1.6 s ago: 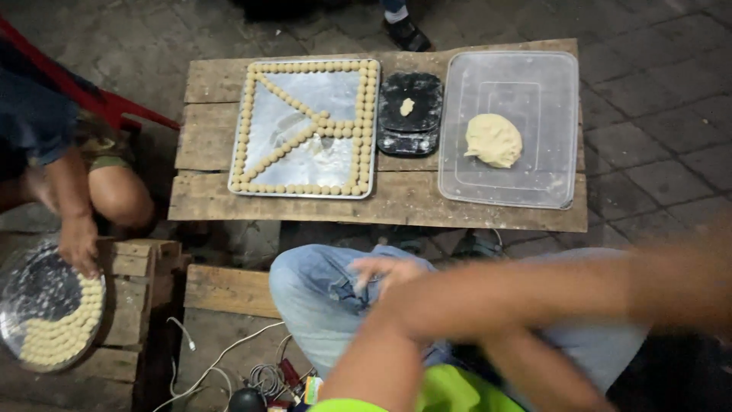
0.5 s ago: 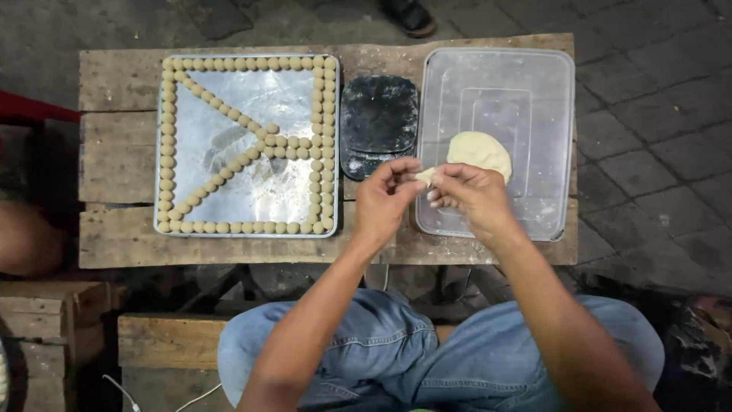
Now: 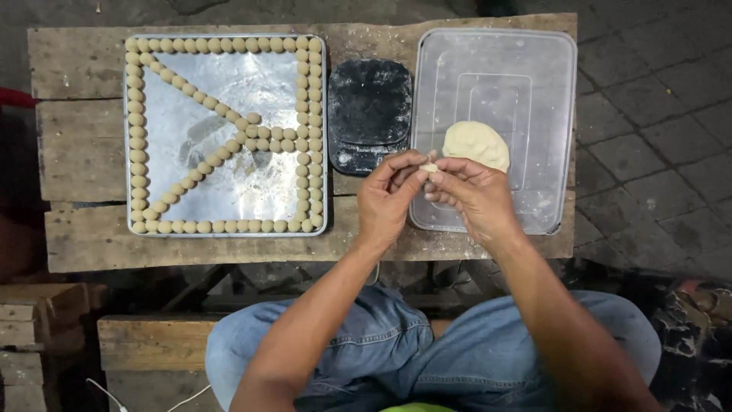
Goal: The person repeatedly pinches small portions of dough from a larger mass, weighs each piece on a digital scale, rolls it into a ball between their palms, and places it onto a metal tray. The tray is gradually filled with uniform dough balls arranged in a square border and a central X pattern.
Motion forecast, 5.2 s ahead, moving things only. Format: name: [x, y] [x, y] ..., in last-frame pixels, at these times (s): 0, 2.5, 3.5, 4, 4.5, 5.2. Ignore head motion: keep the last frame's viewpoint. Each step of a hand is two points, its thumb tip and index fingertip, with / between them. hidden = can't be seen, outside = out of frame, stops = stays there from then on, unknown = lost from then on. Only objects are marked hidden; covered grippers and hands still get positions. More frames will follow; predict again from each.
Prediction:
small dough piece: [429, 168] hidden [257, 107] [265, 123] stops
left hand: [426, 172]/[421, 156] [440, 184]/[467, 193] [263, 111]/[256, 91] [248, 131]/[262, 104] [244, 149]/[260, 110] [251, 161]/[247, 105]
right hand: [433, 175]/[435, 166] [423, 220]/[421, 160] [502, 134]/[519, 99] [503, 130]/[528, 100] [505, 143]/[530, 112] [520, 151]/[522, 129]

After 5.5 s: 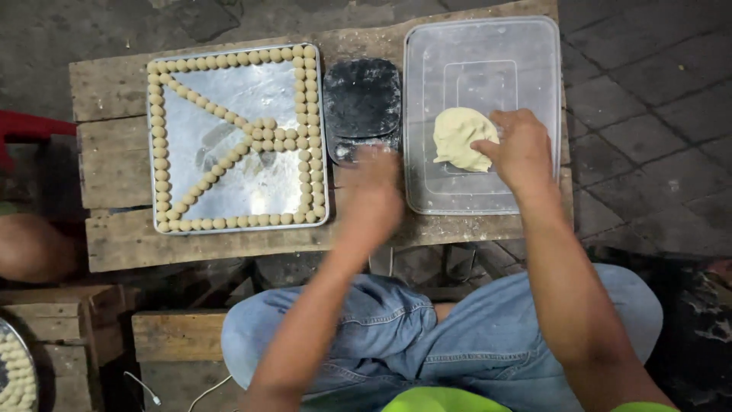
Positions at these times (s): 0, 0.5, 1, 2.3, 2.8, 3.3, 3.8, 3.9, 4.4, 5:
small dough piece: hidden hidden hidden [379, 138] [369, 109] stops
left hand: [380, 190]/[384, 150] [463, 229]/[467, 193] [452, 219]/[471, 193] [393, 154]/[388, 151] [390, 118]/[386, 94] [479, 167]/[471, 131] [495, 161]/[468, 126] [497, 153]/[471, 122] [405, 120]/[399, 115] [358, 120]/[350, 100]
right hand: [481, 145]/[493, 116] [475, 129]/[475, 117] [501, 119]/[505, 111] [503, 177]/[497, 156] [496, 138]/[504, 114] [468, 130]/[472, 121] [505, 112]/[508, 101] [499, 119]/[499, 109] [495, 117]/[501, 100] [487, 121]/[494, 104]

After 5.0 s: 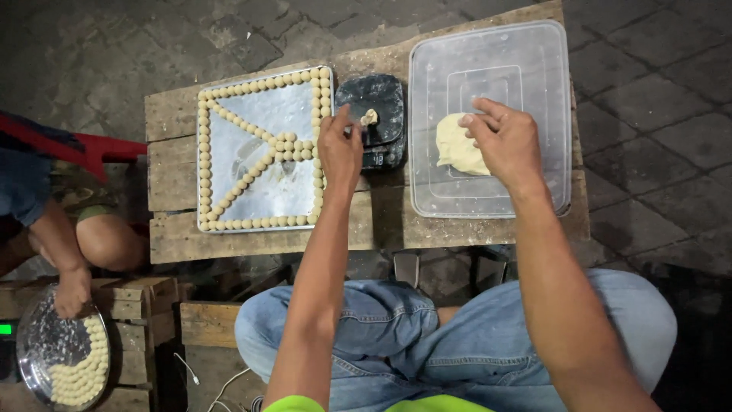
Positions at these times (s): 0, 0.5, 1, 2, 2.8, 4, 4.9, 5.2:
small dough piece: [369, 117] [369, 117] [388, 116] [409, 158] [405, 165] hidden hidden hidden
left hand: [357, 125]/[349, 108] [357, 151]/[349, 139] [383, 123]/[381, 123] [390, 154]/[406, 165] [391, 160]/[404, 166] [346, 166]/[390, 139] [395, 183]/[409, 168] [347, 221]/[352, 164]
right hand: [467, 118]/[478, 102] [463, 121]/[472, 106] [432, 146]/[431, 128] [400, 167]/[406, 153] [401, 166]/[406, 153] [365, 220]/[347, 185] [350, 230]/[338, 180] [368, 196]/[358, 149]

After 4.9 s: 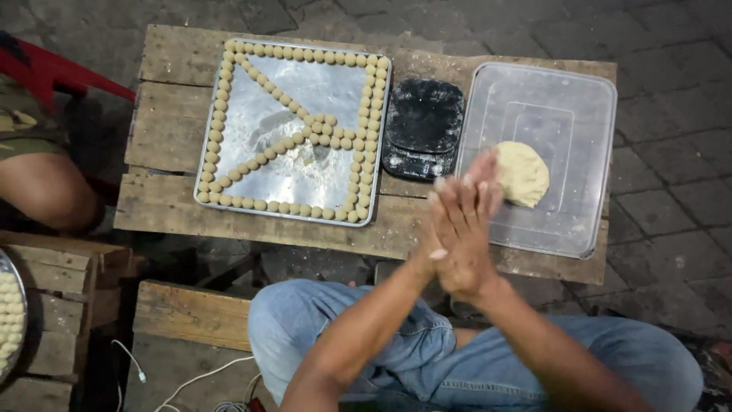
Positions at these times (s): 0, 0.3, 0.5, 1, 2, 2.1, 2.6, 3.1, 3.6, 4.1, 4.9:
small dough piece: hidden hidden [473, 224] [327, 113] [340, 124] stops
small dough piece: hidden hidden hidden hidden hidden hidden hidden hidden hidden [533, 209] [443, 124]
left hand: [456, 201]/[468, 189] [446, 236]/[455, 176] [463, 205]/[471, 201] [345, 116]/[340, 101] [313, 149]/[329, 110] [311, 151]/[328, 112] [394, 218]/[392, 182] [473, 257]/[479, 229] [487, 243]/[500, 224] [487, 245]/[497, 225] [443, 129]/[435, 118]
right hand: [435, 245]/[440, 190] [451, 212]/[458, 161] [491, 203]/[503, 136] [531, 167]/[535, 127] [543, 158]/[540, 130] [546, 155]/[549, 126] [573, 194]/[578, 180] [515, 205]/[543, 186] [515, 200]/[526, 193] [533, 208]/[537, 197] [562, 172]/[557, 167]

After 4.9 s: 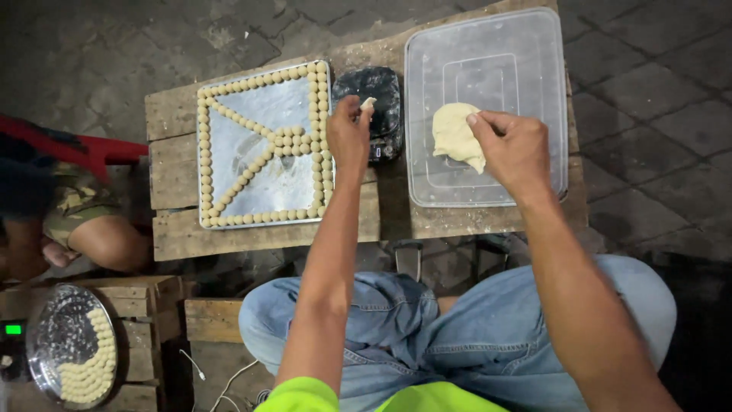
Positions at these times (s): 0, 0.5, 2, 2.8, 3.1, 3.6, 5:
small dough piece: [367, 104] [367, 106] [367, 106] [368, 106] [410, 130] [414, 168] [408, 166]
left hand: [372, 109]/[361, 101] [410, 218]/[409, 234] [438, 157]/[433, 155] [372, 114]/[364, 108] [401, 135]/[401, 135] [400, 163]/[408, 155] [404, 158]/[419, 154]
right hand: [473, 119]/[473, 115] [462, 145]/[464, 146] [471, 145]/[478, 132] [468, 141]/[474, 128] [417, 154]/[420, 128] [420, 167]/[419, 159] [399, 179]/[408, 154]

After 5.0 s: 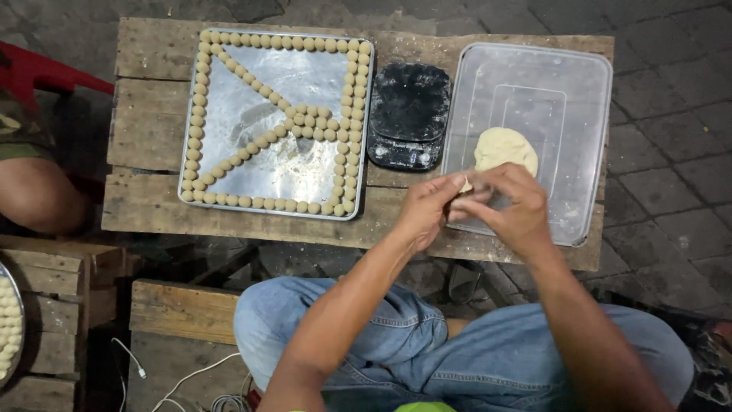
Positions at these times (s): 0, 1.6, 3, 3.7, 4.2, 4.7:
small dough piece: [465, 185] hidden [442, 172] hidden hidden [336, 114]
left hand: [466, 177]/[476, 174] [463, 169]/[492, 156] [446, 174]/[447, 157] [339, 112]/[336, 105] [323, 133]/[339, 102] [460, 235]/[475, 202]
right hand: [458, 199]/[476, 175] [451, 226]/[459, 174] [570, 163]/[566, 110] [553, 149]/[541, 117] [550, 141]/[557, 116] [505, 180]/[528, 153]

